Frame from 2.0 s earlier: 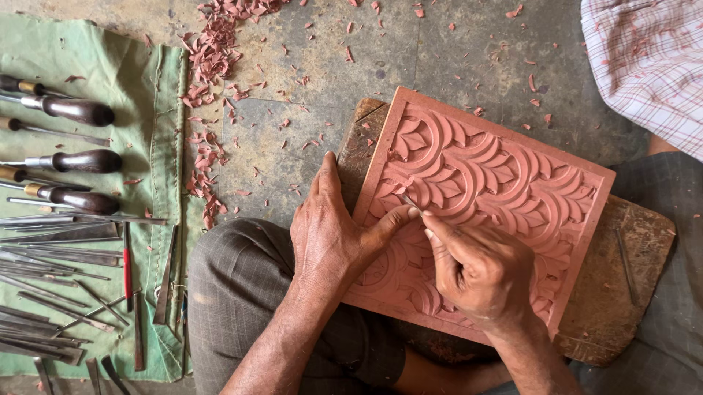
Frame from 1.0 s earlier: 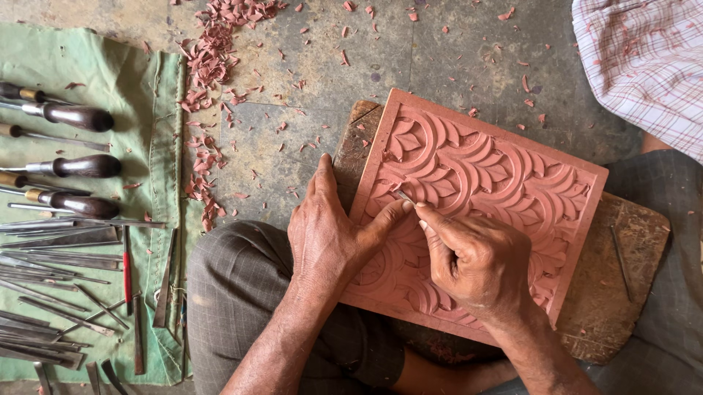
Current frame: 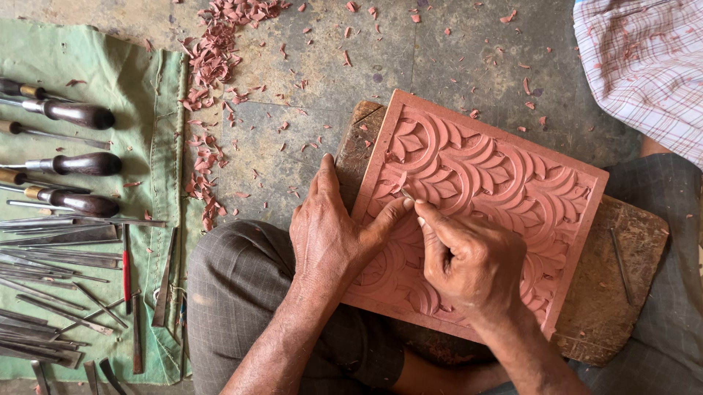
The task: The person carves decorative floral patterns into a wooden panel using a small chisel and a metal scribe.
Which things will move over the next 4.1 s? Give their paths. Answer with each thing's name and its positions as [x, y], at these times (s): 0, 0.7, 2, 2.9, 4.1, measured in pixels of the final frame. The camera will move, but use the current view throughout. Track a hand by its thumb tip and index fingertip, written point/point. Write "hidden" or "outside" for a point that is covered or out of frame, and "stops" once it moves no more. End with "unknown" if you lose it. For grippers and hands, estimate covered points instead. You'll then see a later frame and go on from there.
small thin metal chisel: [415, 202] [421, 213] [413, 207] [421, 222] [420, 220]
left hand: [410, 206]/[319, 158] [414, 220]/[317, 160] [411, 222]/[318, 161] stops
right hand: [424, 218]/[421, 204] [432, 230]/[431, 214] [424, 223]/[418, 209] [423, 242]/[425, 227] [428, 237]/[427, 222]

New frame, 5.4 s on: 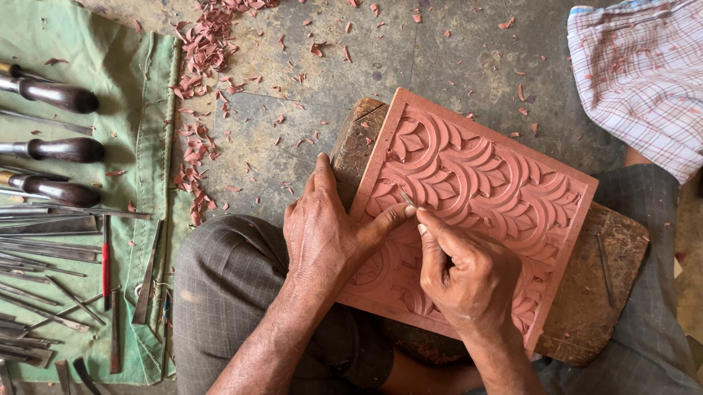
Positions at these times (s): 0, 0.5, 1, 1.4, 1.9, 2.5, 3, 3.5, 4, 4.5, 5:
small thin metal chisel: [417, 211] [431, 202] [439, 229] [424, 332] [333, 184] [405, 142] [404, 147] [343, 169] [353, 182] [353, 185] [362, 197]
left hand: [411, 217]/[317, 158] [412, 221]/[315, 154] [416, 237]/[314, 144] [399, 356]/[408, 310] [354, 209]/[353, 207] [400, 150]/[401, 132] [417, 151]/[397, 146] [354, 166]/[338, 161] [367, 183]/[350, 179] [367, 185]/[353, 181] [377, 194]/[364, 195]
right hand: [425, 226]/[425, 211] [442, 222]/[439, 204] [449, 248]/[448, 227] [440, 350]/[429, 329] [505, 264]/[496, 264] [495, 265]/[492, 271] [490, 264]/[489, 277] [490, 260]/[490, 272] [489, 262]/[490, 280] stops

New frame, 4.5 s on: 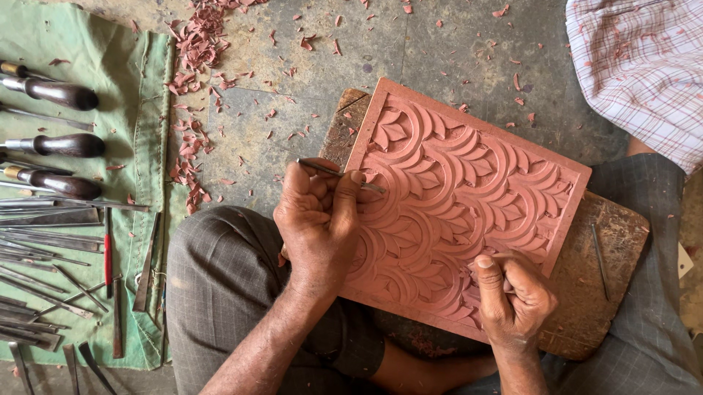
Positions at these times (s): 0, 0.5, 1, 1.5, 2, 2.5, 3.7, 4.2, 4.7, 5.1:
small thin metal chisel: [341, 177] [349, 188] [349, 167] [346, 194] [342, 220] [340, 185] [337, 198] [421, 278] [473, 179] [427, 143]
left hand: [355, 177]/[340, 172] [364, 186]/[351, 187] [362, 166]/[349, 158] [371, 199]/[356, 195] [358, 220]/[347, 218] [354, 186]/[341, 182] [358, 192]/[346, 193] [407, 299]/[413, 292] [411, 206]/[404, 186] [417, 231]/[411, 213]
right hand: [483, 254]/[483, 274] [482, 251]/[486, 277] [483, 255]/[487, 278] [484, 249]/[487, 272] [483, 251]/[484, 267] [483, 252]/[481, 261] [480, 252]/[485, 265] [453, 277]/[475, 246] [499, 199]/[463, 164] [460, 146]/[416, 135]

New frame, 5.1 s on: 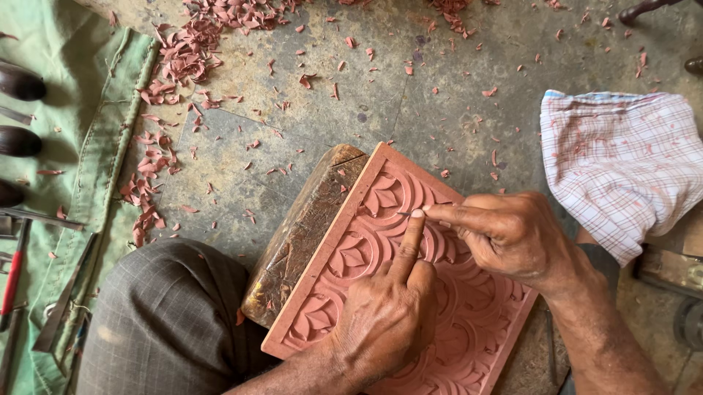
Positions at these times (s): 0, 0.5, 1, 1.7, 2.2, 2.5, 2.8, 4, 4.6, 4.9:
small thin metal chisel: [435, 214] [433, 203] [433, 204] [429, 206] [426, 206] [422, 206] [430, 211] [452, 260] [407, 261] [410, 258]
left hand: [412, 299]/[409, 282] [412, 296]/[409, 268] [411, 288]/[410, 270] [414, 287]/[413, 259] [414, 284]/[409, 267] [413, 281]/[408, 272] [425, 293]/[408, 285] [451, 375]/[441, 359] [409, 343]/[390, 337] [403, 337]/[387, 332]
right hand: [464, 222]/[428, 207] [456, 210]/[433, 200] [458, 213]/[434, 203] [443, 211]/[430, 205] [439, 210]/[426, 204] [434, 213]/[421, 205] [445, 214]/[437, 208] [454, 266]/[455, 249] [432, 272]/[411, 257] [430, 267]/[408, 256]

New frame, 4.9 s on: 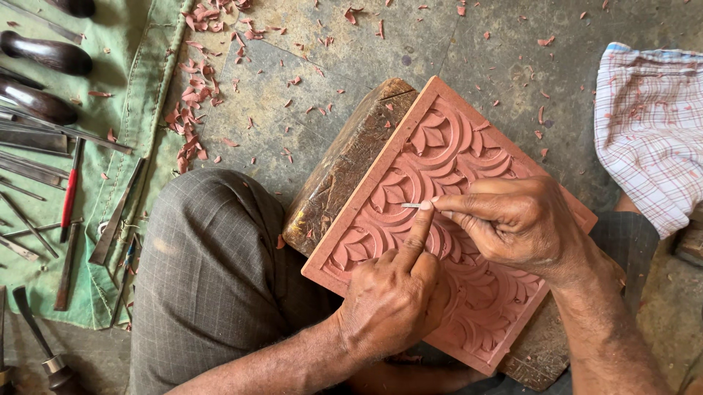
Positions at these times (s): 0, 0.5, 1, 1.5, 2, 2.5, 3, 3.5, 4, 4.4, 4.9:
small thin metal chisel: [439, 205] [435, 203] [432, 205] [429, 204] [426, 204] [434, 210] [427, 206] [426, 207] [436, 209] [431, 208] [425, 209]
left hand: [427, 284]/[412, 277] [430, 280]/[413, 276] [432, 277]/[411, 276] [430, 276]/[410, 279] [429, 268]/[404, 283] [430, 278]/[404, 286] [424, 274]/[400, 286] [423, 271]/[400, 285] [432, 276]/[402, 290] [425, 276]/[400, 288] [426, 274]/[403, 285]
right hand: [459, 216]/[439, 202] [460, 207]/[436, 202] [446, 213]/[425, 205] [453, 213]/[430, 200] [441, 216]/[421, 199] [459, 221]/[434, 206] [451, 214]/[427, 204] [446, 214]/[421, 206] [450, 218]/[432, 202] [450, 215]/[430, 205] [445, 219]/[421, 205]

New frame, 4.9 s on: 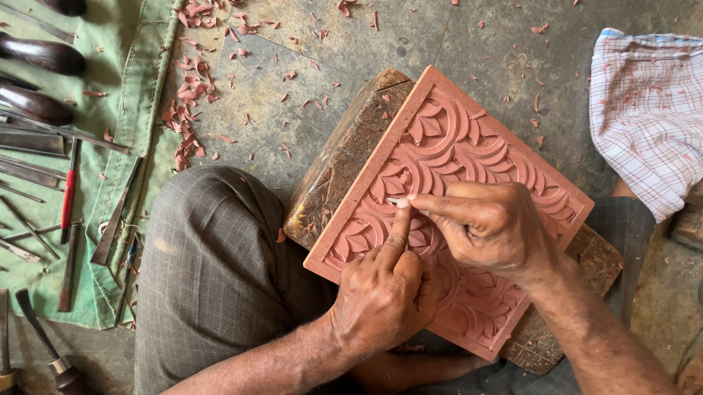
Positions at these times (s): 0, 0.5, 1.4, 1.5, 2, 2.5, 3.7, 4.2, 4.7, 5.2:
small thin metal chisel: [423, 203] [429, 201] [423, 206] [422, 207] [431, 204] [426, 204] [486, 257] [496, 285] [527, 283] [606, 297]
left hand: [425, 268]/[403, 280] [426, 270]/[403, 280] [426, 267]/[400, 283] [426, 267]/[400, 282] [429, 270]/[401, 283] [423, 270]/[399, 283] [389, 221]/[400, 213] outside/[385, 389] [435, 369]/[434, 351] [398, 380]/[388, 372]
right hand: [443, 212]/[418, 199] [456, 203]/[426, 204] [445, 216]/[419, 204] [434, 217]/[417, 205] [451, 211]/[429, 201] [443, 206]/[419, 203] [487, 263]/[489, 244] [496, 294]/[505, 277] [528, 289]/[539, 274] [605, 306]/[594, 306]

